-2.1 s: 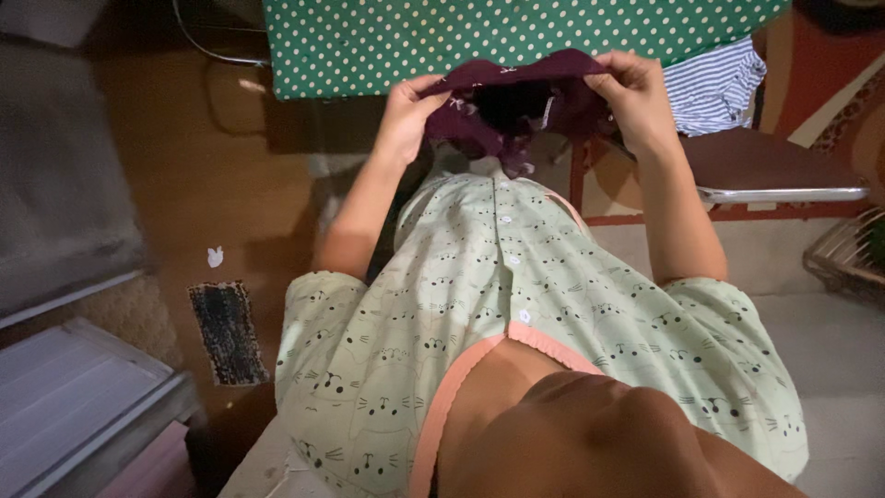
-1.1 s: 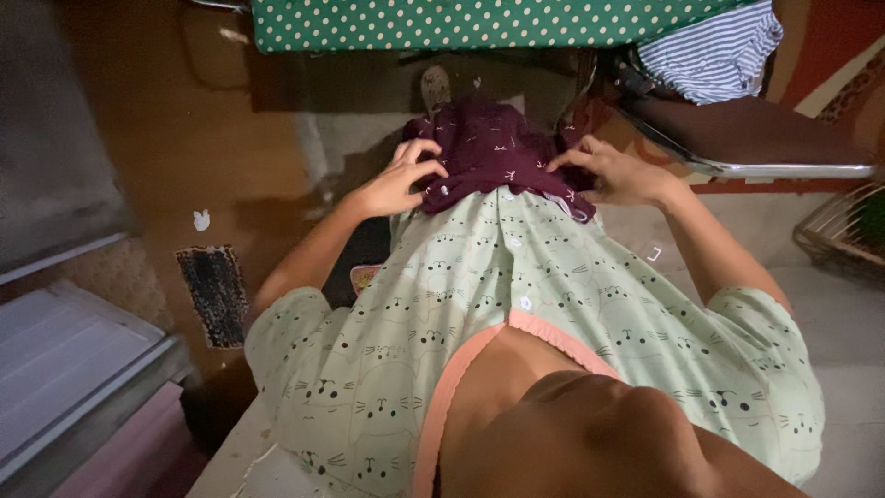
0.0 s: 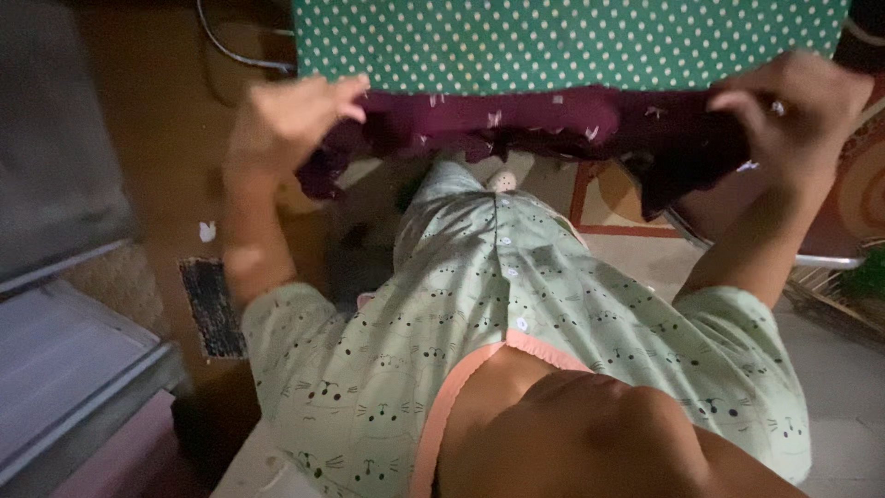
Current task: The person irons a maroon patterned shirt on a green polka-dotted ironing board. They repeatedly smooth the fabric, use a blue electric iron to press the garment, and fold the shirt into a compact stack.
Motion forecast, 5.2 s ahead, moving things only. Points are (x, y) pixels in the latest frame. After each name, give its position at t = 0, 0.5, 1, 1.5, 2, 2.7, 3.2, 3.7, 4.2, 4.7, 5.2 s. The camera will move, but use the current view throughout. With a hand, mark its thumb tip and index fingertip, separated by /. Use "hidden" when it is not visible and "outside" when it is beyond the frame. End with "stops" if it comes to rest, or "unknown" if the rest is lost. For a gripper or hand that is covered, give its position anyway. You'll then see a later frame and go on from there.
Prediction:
maroon patterned shirt: (526, 125) (508, 89) (503, 92) (504, 98) (504, 95) (504, 93) (504, 96) (508, 102) (503, 97) (499, 92) (494, 90)
left hand: (357, 113)/(362, 83) (442, 5)/(447, 11) (492, 104)/(480, 97) (486, 103)/(485, 102) (489, 106)/(487, 98) (491, 96)/(491, 98) (491, 96)/(489, 99) (490, 66)/(489, 67) (498, 146)/(487, 132) (478, 127)/(473, 124) (474, 118)/(479, 121)
right hand: (711, 102)/(731, 88) outside (503, 108)/(503, 92) (505, 102)/(507, 101) (502, 99)/(504, 98) (503, 99)/(505, 95) (514, 96)/(511, 98) (525, 71)/(525, 64) (508, 142)/(506, 131) (492, 129)/(495, 122) (491, 120)/(492, 119)

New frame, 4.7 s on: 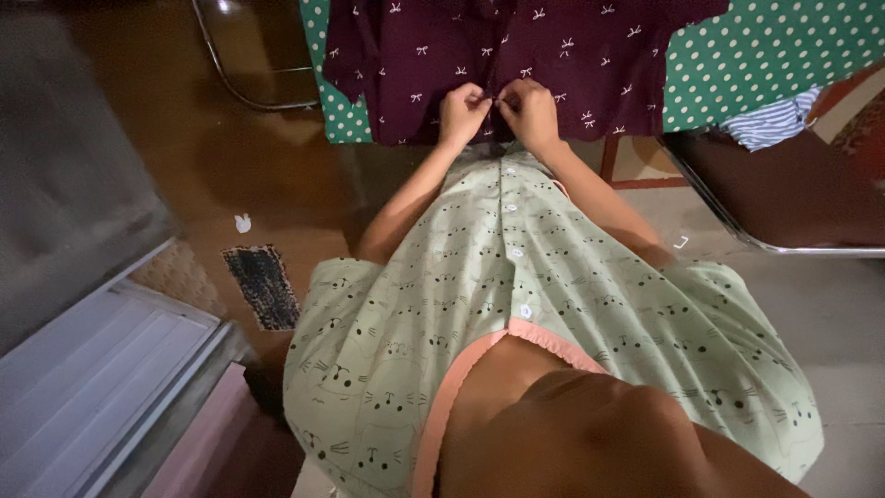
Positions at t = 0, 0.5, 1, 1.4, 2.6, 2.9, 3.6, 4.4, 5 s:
right hand: (502, 104)/(505, 95) (502, 92)/(503, 90) (501, 101)/(505, 94) (505, 96)/(505, 96) outside outside (515, 103)/(517, 97) (511, 94)/(511, 90) (511, 94)/(511, 91)

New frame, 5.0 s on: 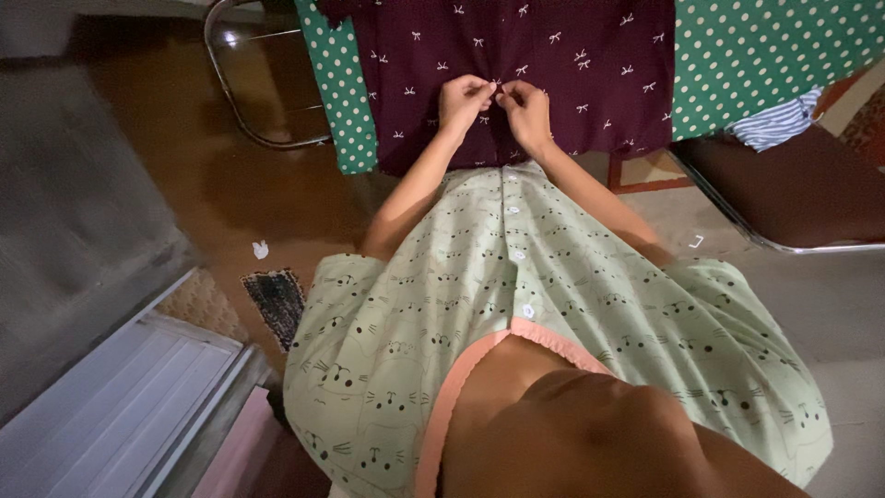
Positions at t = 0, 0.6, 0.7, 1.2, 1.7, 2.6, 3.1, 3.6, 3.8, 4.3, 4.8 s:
left hand: (493, 84)/(492, 88) (494, 132)/(478, 115) (493, 130)/(477, 112) (480, 112)/(475, 111) (474, 107)/(472, 104) (477, 105)/(479, 105) (479, 103)/(479, 104) (472, 109)/(472, 108) (420, 87)/(400, 71) (408, 133)/(397, 124) (436, 19)/outside
right hand: (502, 95)/(503, 92) (509, 126)/(508, 113) (501, 128)/(502, 117) (489, 108)/(491, 105) (486, 107)/(489, 102) (486, 111)/(488, 105) (487, 106)/(489, 104) (495, 110)/(499, 107) (533, 75)/(543, 62) (598, 103)/(593, 88) (608, 2)/outside

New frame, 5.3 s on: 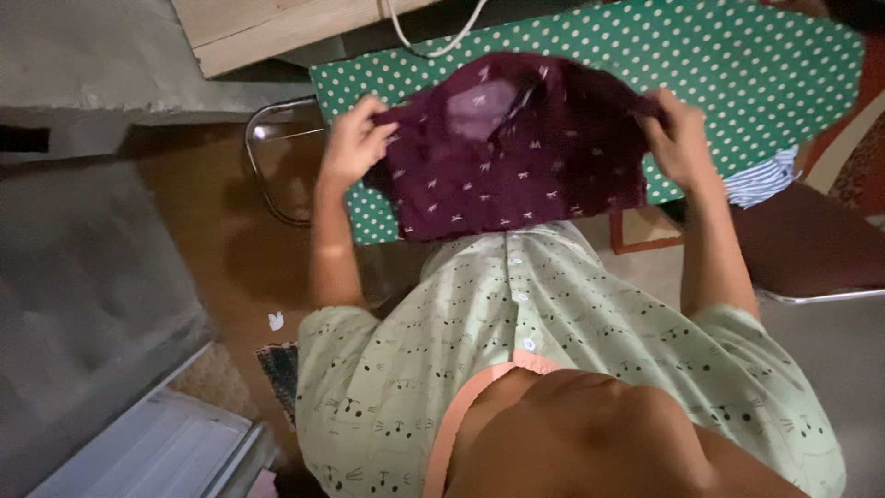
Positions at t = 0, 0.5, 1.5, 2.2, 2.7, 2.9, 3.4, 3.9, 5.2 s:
maroon patterned shirt: (512, 149) (599, 144) (530, 127) (518, 145) (518, 145) (519, 151) (512, 169) (510, 140) (584, 137)
left hand: (391, 125)/(386, 118) (367, 45)/(366, 34) (328, 61)/(299, 48) (413, 198)/(388, 208) (434, 241)/(432, 229) (427, 241)/(414, 228) (424, 274)/(412, 265) (396, 181)/(396, 173) (465, 118)/(462, 88)
right hand: (648, 119)/(644, 107) outside (470, 259)/(450, 228) (630, 191)/(618, 174) (610, 198)/(608, 166) (603, 188)/(597, 161) (644, 223)/(643, 213) (652, 111)/(655, 102) (513, 133)/(515, 105)

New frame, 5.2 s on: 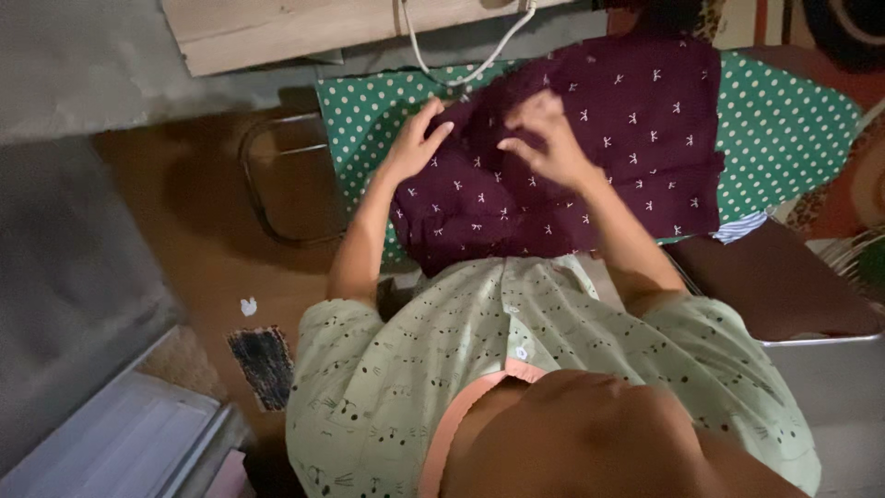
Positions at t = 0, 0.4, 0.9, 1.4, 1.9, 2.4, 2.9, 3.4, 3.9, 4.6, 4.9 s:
maroon patterned shirt: (567, 159) (548, 158) (521, 159) (505, 175) (518, 179) (524, 179) (535, 186) (540, 184) (504, 169) (520, 160) (488, 170)
left hand: (450, 130)/(449, 99) (429, 135)/(412, 107) (370, 122)/(357, 91) (361, 158)/(347, 156) (385, 211)/(364, 215) (403, 192)/(397, 186) (390, 163)/(382, 170) (404, 172)/(391, 167) (516, 204)/(514, 170) (527, 185)/(526, 153) (421, 173)/(435, 159)
right hand: (497, 150)/(501, 122) (507, 110)/(496, 65) (553, 91)/(555, 70) (695, 100)/(691, 87) (678, 175)/(665, 165) (475, 182)/(472, 162) (492, 166)/(496, 143) (514, 158)/(537, 126) (620, 145)/(666, 128) (619, 147)/(638, 117) (493, 184)/(512, 138)

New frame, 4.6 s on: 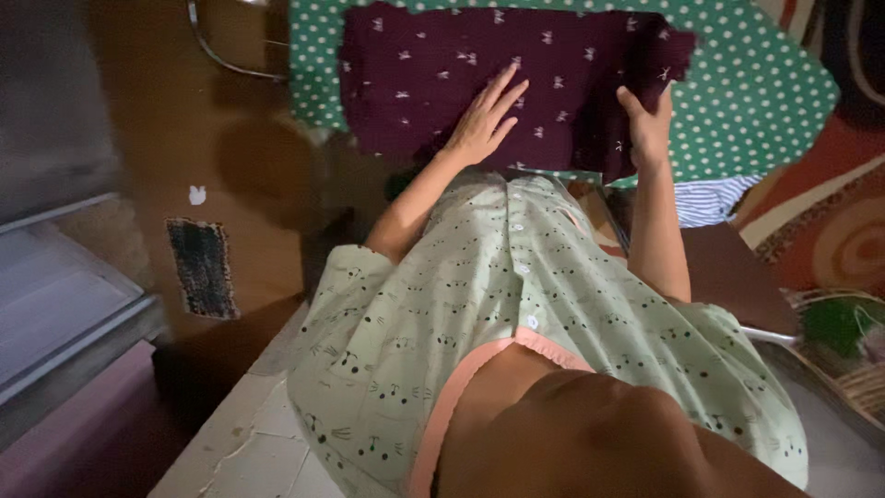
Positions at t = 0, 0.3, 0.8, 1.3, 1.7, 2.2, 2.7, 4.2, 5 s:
maroon patterned shirt: (512, 89) (474, 89) (465, 110) (457, 102) (459, 103) (465, 103) stops
left hand: (513, 118)/(519, 80) (403, 80)/(422, 70) (407, 96)/(384, 68) (419, 47)/(419, 25) (393, 66)/(391, 70) (393, 48)/(399, 58) (439, 119)/(437, 115) (440, 99)/(436, 106) (426, 103)/(408, 97)
right hand: (616, 94)/(644, 66) (475, 102)/(505, 55) (535, 102)/(561, 88) (487, 114)/(487, 92) (462, 100)/(469, 72) (468, 108)/(459, 96) (464, 112)/(460, 89) (442, 102)/(445, 92) (483, 77)/(493, 64)

